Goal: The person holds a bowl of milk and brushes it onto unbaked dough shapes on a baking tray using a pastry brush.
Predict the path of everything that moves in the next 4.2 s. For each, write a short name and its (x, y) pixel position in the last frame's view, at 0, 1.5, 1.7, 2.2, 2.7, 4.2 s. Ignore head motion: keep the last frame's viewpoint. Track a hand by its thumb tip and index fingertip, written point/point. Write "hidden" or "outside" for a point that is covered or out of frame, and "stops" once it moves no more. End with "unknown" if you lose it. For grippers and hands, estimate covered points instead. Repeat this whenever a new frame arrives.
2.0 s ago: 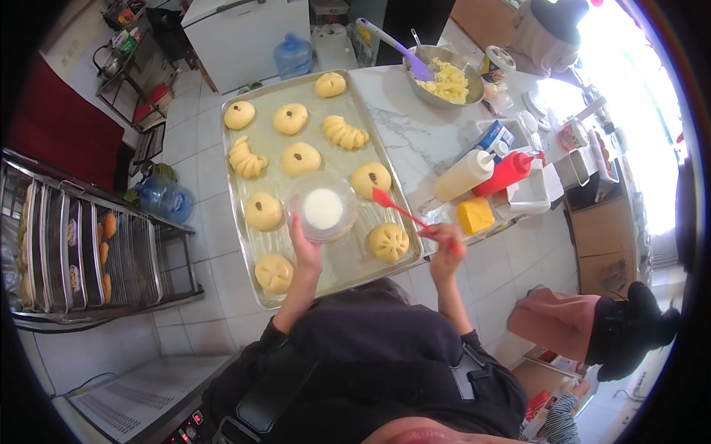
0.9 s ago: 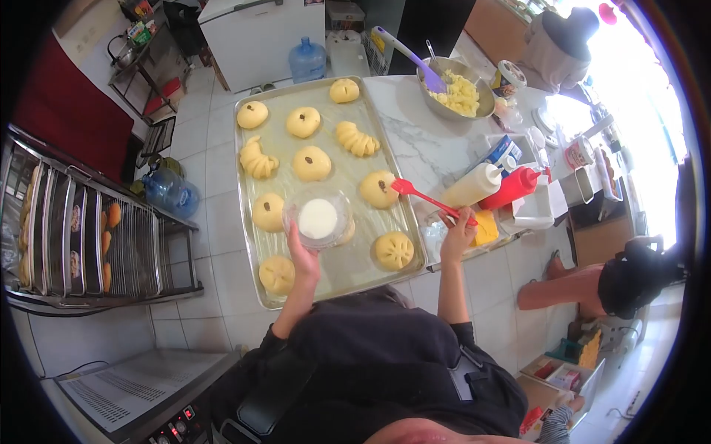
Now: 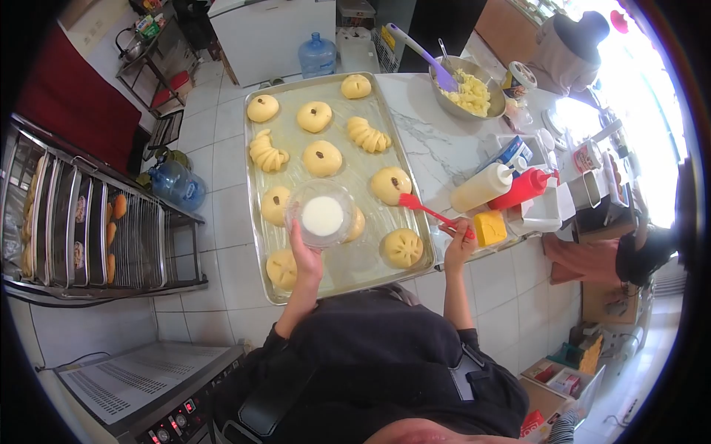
clear plastic bowl of milk: (321, 213) (322, 217) (311, 218) (300, 219) (300, 218) (346, 219)
red silicone pastry brush: (435, 215) (423, 175) (432, 162) (407, 160) (416, 164) (449, 244)
left hand: (291, 222)/(299, 208) (293, 225)/(299, 211) (283, 228)/(290, 212) (274, 230)/(278, 214) (273, 227)/(280, 210) (318, 222)/(322, 205)
right hand: (463, 222)/(455, 226) (459, 163)/(444, 170) (460, 151)/(447, 159) (432, 139)/(425, 150) (441, 150)/(432, 160) (488, 238)/(473, 247)

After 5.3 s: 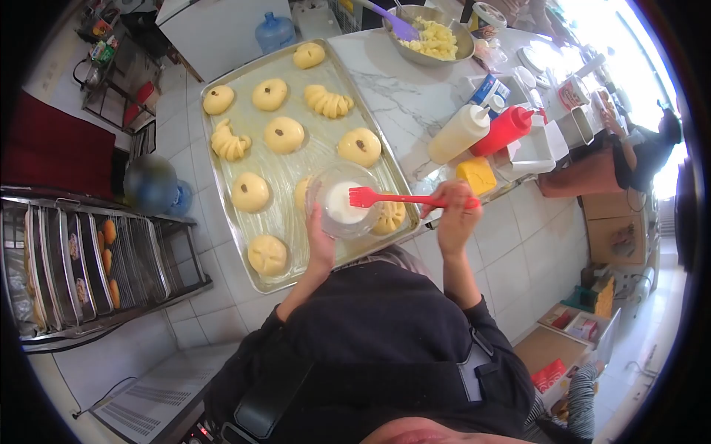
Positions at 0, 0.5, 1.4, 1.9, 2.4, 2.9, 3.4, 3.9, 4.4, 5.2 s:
clear plastic bowl of milk: (344, 201) (324, 198) (315, 194) (314, 191) (308, 190) (308, 190) (309, 191) (269, 207) (219, 218) (258, 204)
red silicone pastry brush: (413, 200) (433, 201) (444, 215) (403, 255) (419, 241) (422, 223) (435, 170) (302, 180) (242, 119) (275, 162)
left hand: (313, 204)/(321, 186) (295, 206)/(300, 188) (285, 202)/(291, 185) (282, 200)/(289, 182) (276, 198)/(284, 181) (274, 197)/(281, 179) (277, 199)/(285, 181) (240, 221)/(250, 201) (200, 238)/(207, 221) (225, 217)/(238, 192)
right hand: (466, 186)/(443, 196) (481, 191)/(466, 199) (489, 205)/(472, 213) (415, 269)/(416, 268) (445, 246)/(439, 250) (451, 222)/(439, 228) (489, 171)/(474, 169) (321, 150)/(322, 166) (267, 90)/(263, 106) (297, 139)/(298, 128)

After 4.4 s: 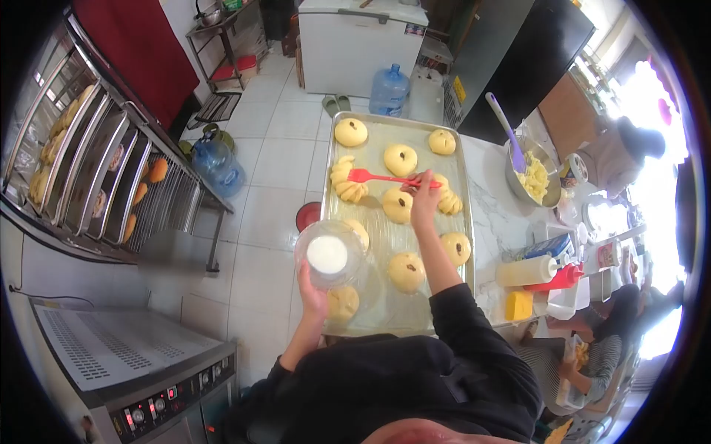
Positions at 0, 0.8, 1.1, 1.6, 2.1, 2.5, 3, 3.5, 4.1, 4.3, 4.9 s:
clear plastic bowl of milk: (329, 254) (390, 269) (447, 266) (471, 273) (470, 271) (475, 270) (473, 272) (470, 270) (471, 274) (471, 277) (464, 272)
red silicone pastry brush: (393, 180) (446, 254) (474, 246) (484, 249) (482, 241) (486, 242) (485, 241) (481, 242) (484, 246) (484, 249) (476, 240)
purple spatula with gray handle: (509, 131) (509, 131) (509, 131) (500, 123) (566, 173) (560, 169) (561, 154) (556, 151) (562, 164) (579, 159) (565, 200)
left hand: (302, 262)/(310, 247) (361, 267)/(374, 247) (428, 271)/(432, 248) (462, 288)/(452, 265) (463, 287)/(454, 261) (468, 287)/(460, 261) (469, 291)/(456, 265) (468, 287)/(454, 262) (466, 294)/(454, 266) (467, 296)/(454, 267) (461, 286)/(449, 260)
right hand: (430, 171)/(417, 180) (476, 250)/(462, 232) (582, 245)/(579, 212) (493, 131)/(500, 115) (576, 156)/(574, 167) (566, 154)/(564, 159) (564, 142)/(563, 142) (554, 138)/(553, 144) (562, 150)/(563, 159) (580, 146)/(581, 153) (575, 197)/(567, 203)

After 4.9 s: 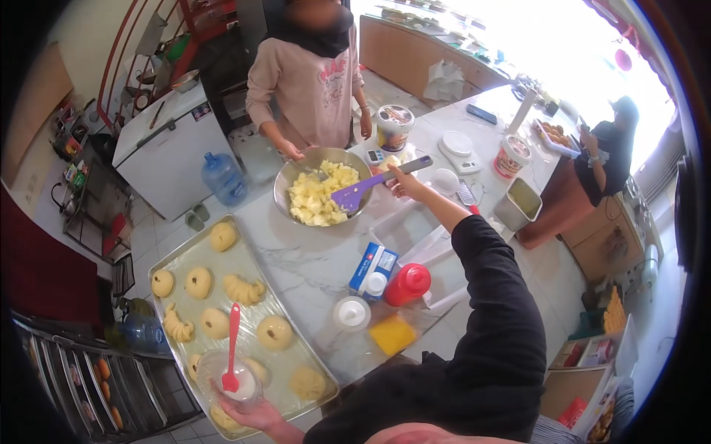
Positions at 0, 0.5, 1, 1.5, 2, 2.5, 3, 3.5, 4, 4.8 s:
clear plastic bowl of milk: (231, 383) (218, 374) (189, 405) (187, 409) (186, 413) (149, 424) (121, 406) (98, 335) (103, 272) (129, 295)
red silicone pastry brush: (232, 347) (221, 340) (209, 390) (183, 417) (165, 411) (161, 350) (184, 345) (173, 346) (165, 339) (114, 307)
left hand: (218, 403)/(211, 380) (206, 394)/(203, 371) (170, 411)/(174, 391) (171, 413)/(175, 398) (172, 420)/(176, 406) (140, 429)/(144, 421) (113, 410)/(116, 401) (87, 339)/(94, 331) (92, 266)/(102, 261) (121, 280)/(132, 280)
right hand: (389, 165)/(386, 178) (413, 202)/(415, 205) (320, 429)/(301, 403) (186, 407)/(192, 413) (161, 403)/(167, 403) (166, 348)/(165, 348) (187, 347)/(189, 346) (178, 352)/(180, 347) (167, 355)/(169, 350) (115, 317)/(118, 315)

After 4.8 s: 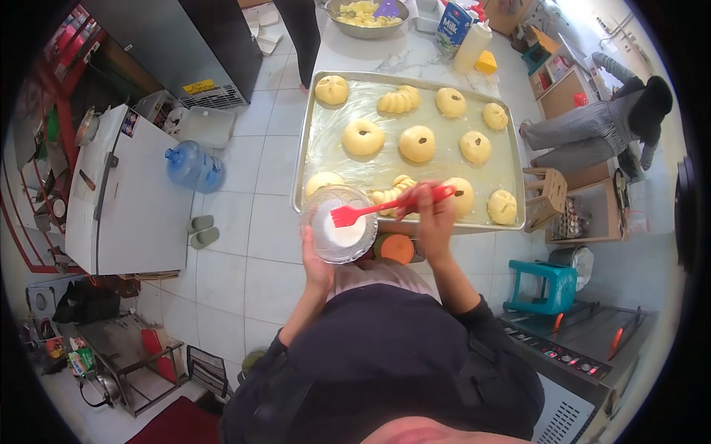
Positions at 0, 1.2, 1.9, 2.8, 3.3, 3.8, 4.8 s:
clear plastic bowl of milk: (339, 224) (288, 206) (296, 172) (349, 183) (282, 175) (236, 181) (274, 185)
red silicone pastry brush: (392, 204) (419, 197) (447, 191) (401, 188) (390, 159) (381, 187) (328, 169)
left hand: (305, 227)/(317, 206) (255, 215)/(264, 194) (262, 168)/(280, 152) (319, 170)/(338, 161) (248, 177)/(264, 160) (208, 192)/(219, 175) (242, 189)/(253, 172)
right hand: (427, 186)/(413, 196) (443, 189)/(433, 194) (483, 189)/(474, 188) (441, 183)/(428, 188) (443, 156)/(428, 157) (416, 181)/(406, 184) (367, 156)/(358, 162)

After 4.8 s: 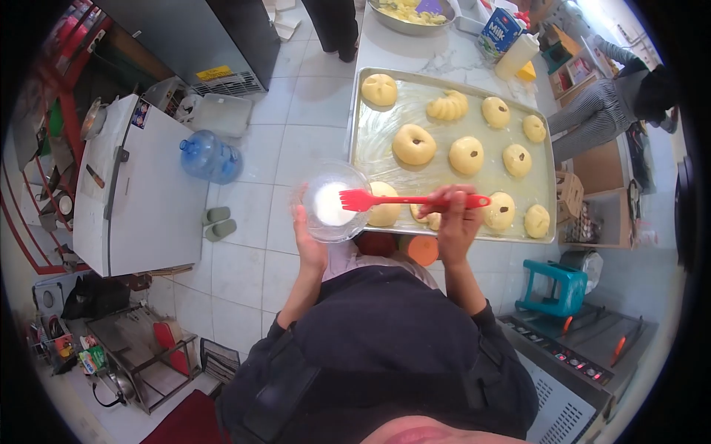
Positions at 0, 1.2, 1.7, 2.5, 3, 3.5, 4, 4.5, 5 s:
clear plastic bowl of milk: (333, 202) (298, 202) (339, 204) stops
red silicone pastry brush: (413, 200) (417, 218) (426, 196) (399, 194) (401, 193) (393, 194) (398, 193) stops
left hand: (298, 207)/(306, 185) (266, 215)/(271, 194) (302, 207)/(310, 186) (309, 210)/(317, 189) (305, 210)/(312, 189) stops
right hand: (459, 192)/(445, 195) (441, 211)/(435, 214) (464, 191)/(451, 192) (425, 181)/(415, 186) (429, 184)/(416, 185) (422, 184)/(410, 187) unknown

